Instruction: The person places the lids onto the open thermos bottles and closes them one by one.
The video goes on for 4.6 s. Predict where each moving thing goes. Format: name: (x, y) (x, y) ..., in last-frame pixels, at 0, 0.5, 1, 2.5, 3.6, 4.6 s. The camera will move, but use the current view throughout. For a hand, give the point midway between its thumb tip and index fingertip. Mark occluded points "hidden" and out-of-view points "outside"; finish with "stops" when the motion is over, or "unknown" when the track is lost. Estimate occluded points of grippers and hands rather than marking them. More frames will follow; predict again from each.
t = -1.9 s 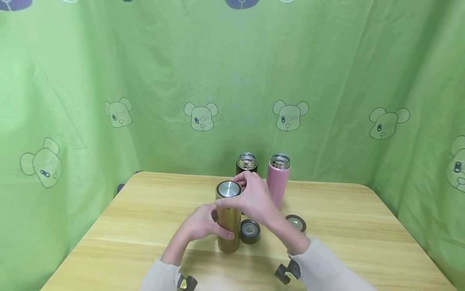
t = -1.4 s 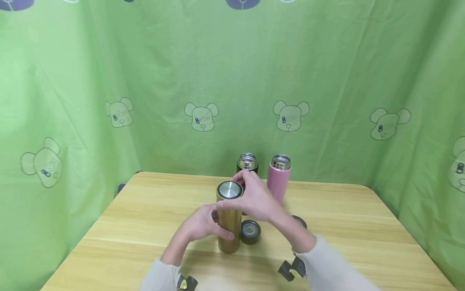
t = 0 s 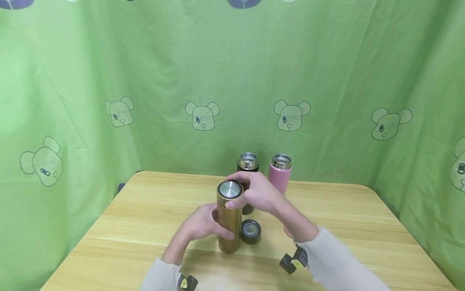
gold thermos bottle: (230, 226) (230, 226) (230, 226) (229, 226) (188, 200) (160, 187)
gold thermos lid with silver top: (230, 193) (230, 193) (230, 192) (230, 193) (183, 170) (153, 159)
left hand: (245, 223) (245, 224) (245, 224) (244, 222) (204, 197) (173, 183)
right hand: (237, 191) (237, 191) (237, 191) (237, 191) (263, 206) (270, 209)

